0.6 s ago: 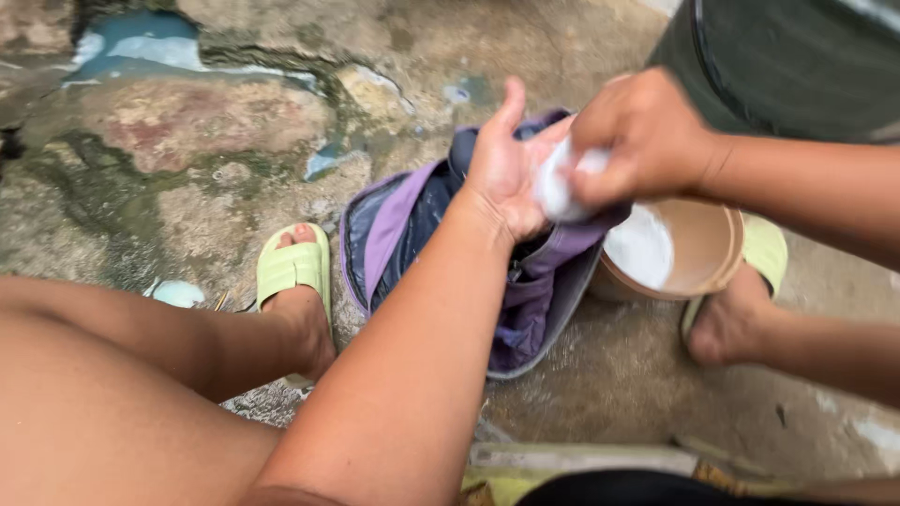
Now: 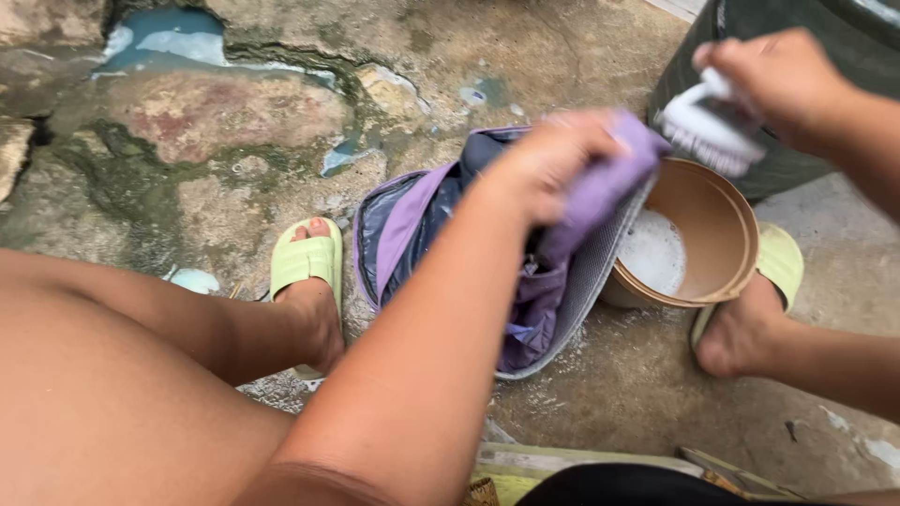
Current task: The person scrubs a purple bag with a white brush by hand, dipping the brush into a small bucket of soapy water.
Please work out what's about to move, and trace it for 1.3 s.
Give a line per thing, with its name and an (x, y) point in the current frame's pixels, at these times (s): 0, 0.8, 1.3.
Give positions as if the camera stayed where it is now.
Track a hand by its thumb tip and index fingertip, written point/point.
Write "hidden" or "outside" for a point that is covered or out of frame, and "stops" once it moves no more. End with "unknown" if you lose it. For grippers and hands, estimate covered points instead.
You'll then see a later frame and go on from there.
purple bag: (506, 253) (483, 250) (508, 241)
white scrub brush: (710, 126) (627, 265) (585, 232)
left hand: (611, 136)/(623, 120) (507, 214)/(506, 221) (509, 177)/(482, 165)
right hand: (700, 70)/(709, 96) (576, 214)/(593, 240) (577, 157)/(589, 207)

